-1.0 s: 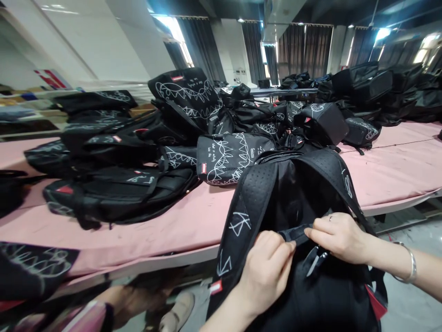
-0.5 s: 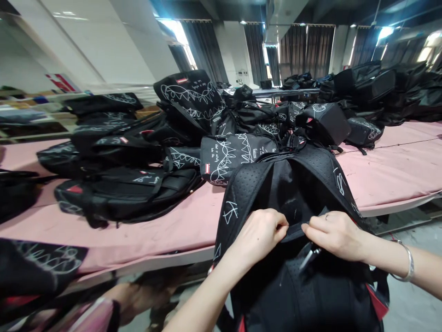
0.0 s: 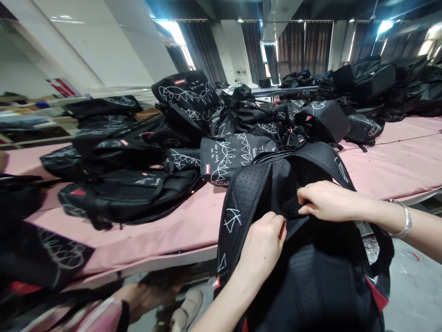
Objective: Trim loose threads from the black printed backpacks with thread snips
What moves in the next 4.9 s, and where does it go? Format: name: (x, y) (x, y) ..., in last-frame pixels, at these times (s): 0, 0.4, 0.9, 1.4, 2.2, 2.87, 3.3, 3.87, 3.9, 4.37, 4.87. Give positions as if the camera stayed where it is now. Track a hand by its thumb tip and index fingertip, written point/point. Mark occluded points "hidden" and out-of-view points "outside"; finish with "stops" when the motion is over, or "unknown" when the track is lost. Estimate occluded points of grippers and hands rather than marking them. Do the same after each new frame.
black backpack with white scribble print: (298, 249) (297, 251) (295, 248) (301, 246) (308, 246) (300, 245) (298, 247) (306, 248) (306, 249) (307, 249) (281, 192)
thread snips with red handle: (311, 233) (312, 219) (313, 204) (319, 251) (316, 193) (309, 190) (305, 188) (331, 253) (332, 255) (326, 247) (379, 222)
left hand: (281, 224)/(285, 228) (281, 225)/(285, 229) (276, 240)/(282, 245) (290, 209)/(293, 213) (290, 203)/(288, 206) (283, 207)/(284, 210) (278, 201)/(281, 211) (291, 235)/(296, 238) (292, 238)/(298, 241) (299, 236)/(300, 222) (237, 180)/(239, 174)
right hand: (301, 211)/(305, 210) (296, 216)/(301, 215) (315, 213)/(308, 203) (325, 226)/(325, 237) (314, 204)/(311, 195) (298, 196)/(297, 198) (303, 191)/(303, 188) (324, 225)/(332, 234) (325, 228)/(333, 236) (325, 224)/(324, 230) (358, 217)/(348, 202)

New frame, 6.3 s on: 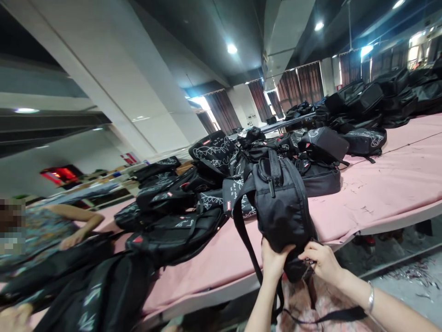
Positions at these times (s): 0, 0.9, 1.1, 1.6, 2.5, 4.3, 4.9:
black backpack with white scribble print: (282, 210) (294, 207) (285, 206) (284, 208) (296, 202) (250, 215) (253, 204)
thread snips with red handle: (309, 266) (323, 298) (323, 299) (322, 286) (314, 300) hidden hidden
left hand: (291, 244)/(275, 230) (298, 259)/(290, 251) (289, 244)/(278, 242) (289, 235)/(276, 230) (290, 256)/(283, 250) (248, 247)/(243, 245) (271, 242)/(258, 243)
right hand: (311, 260)/(299, 261) (318, 278)/(316, 287) (316, 277)/(312, 284) (314, 267)/(312, 275) (315, 288)/(305, 285) (301, 263)/(287, 261) (294, 261)/(281, 262)

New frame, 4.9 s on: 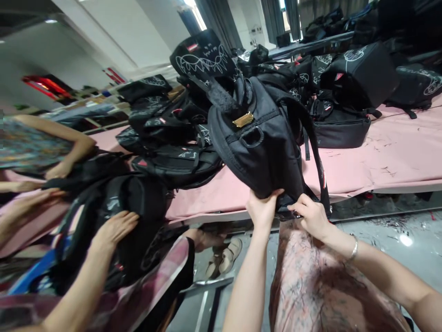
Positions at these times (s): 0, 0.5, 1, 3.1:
black backpack with white scribble print: (261, 143) (268, 142) (268, 147) (292, 200)
thread snips with red handle: hidden (303, 219) hidden (343, 204)
left hand: (280, 188)/(265, 186) (282, 186)/(269, 183) (288, 221)/(290, 218) (276, 237)/(287, 245)
right hand: (304, 210)/(289, 208) (313, 217)/(296, 209) (306, 213)/(304, 220) (338, 191)/(340, 198)

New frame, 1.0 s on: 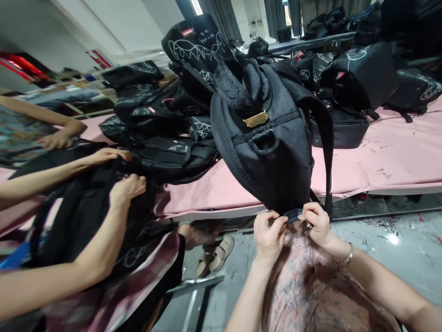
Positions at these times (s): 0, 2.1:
black backpack with white scribble print: (266, 143) (288, 200)
left hand: (284, 221)/(286, 218) (270, 237)/(281, 246)
right hand: (304, 214)/(301, 220) (335, 192)/(337, 198)

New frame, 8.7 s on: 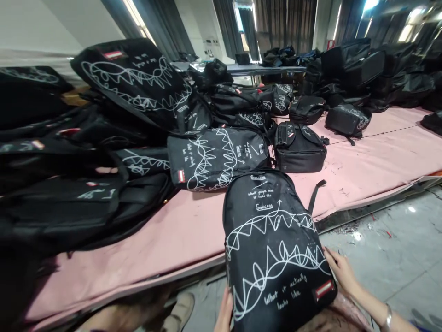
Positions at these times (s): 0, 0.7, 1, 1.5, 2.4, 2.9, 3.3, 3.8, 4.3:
black backpack with white scribble print: (275, 249) (276, 242) (276, 240) (276, 242) (276, 242) (282, 234) (284, 235) (287, 233) (295, 240)
thread snips with red handle: hidden (296, 192) (294, 191) (293, 190) (300, 194) (348, 287) (359, 303) (355, 291) (368, 322)
left hand: (229, 293)/(233, 283) (282, 189)/(283, 189) (283, 191)/(283, 192) (285, 191)/(283, 192) (283, 190)/(283, 193) (334, 270)/(345, 264) (343, 270)/(343, 276) (343, 270)/(344, 273) (321, 274)/(334, 263)
right hand: (326, 252)/(320, 248) (298, 193)/(295, 191) (297, 193)/(293, 191) (296, 191)/(293, 190) (302, 194)/(299, 193) (356, 292)/(350, 293) (359, 302)/(358, 309) (352, 291)/(353, 296) (360, 304)/(360, 310)

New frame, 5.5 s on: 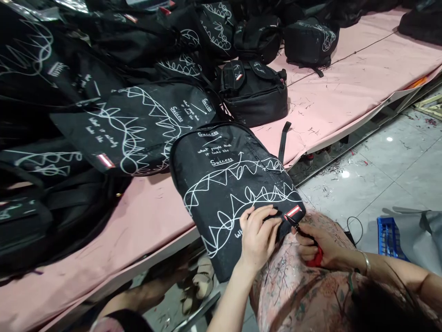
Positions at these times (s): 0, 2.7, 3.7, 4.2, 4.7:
black backpack with white scribble print: (235, 194) (203, 214) (204, 208) (205, 204) (205, 203)
thread snips with red handle: (309, 242) hidden (276, 233) (269, 237) (267, 239)
left hand: (275, 225)/(282, 224) (222, 265)/(217, 246) (242, 258)/(246, 254) (239, 258)/(246, 259) (240, 258)/(247, 260)

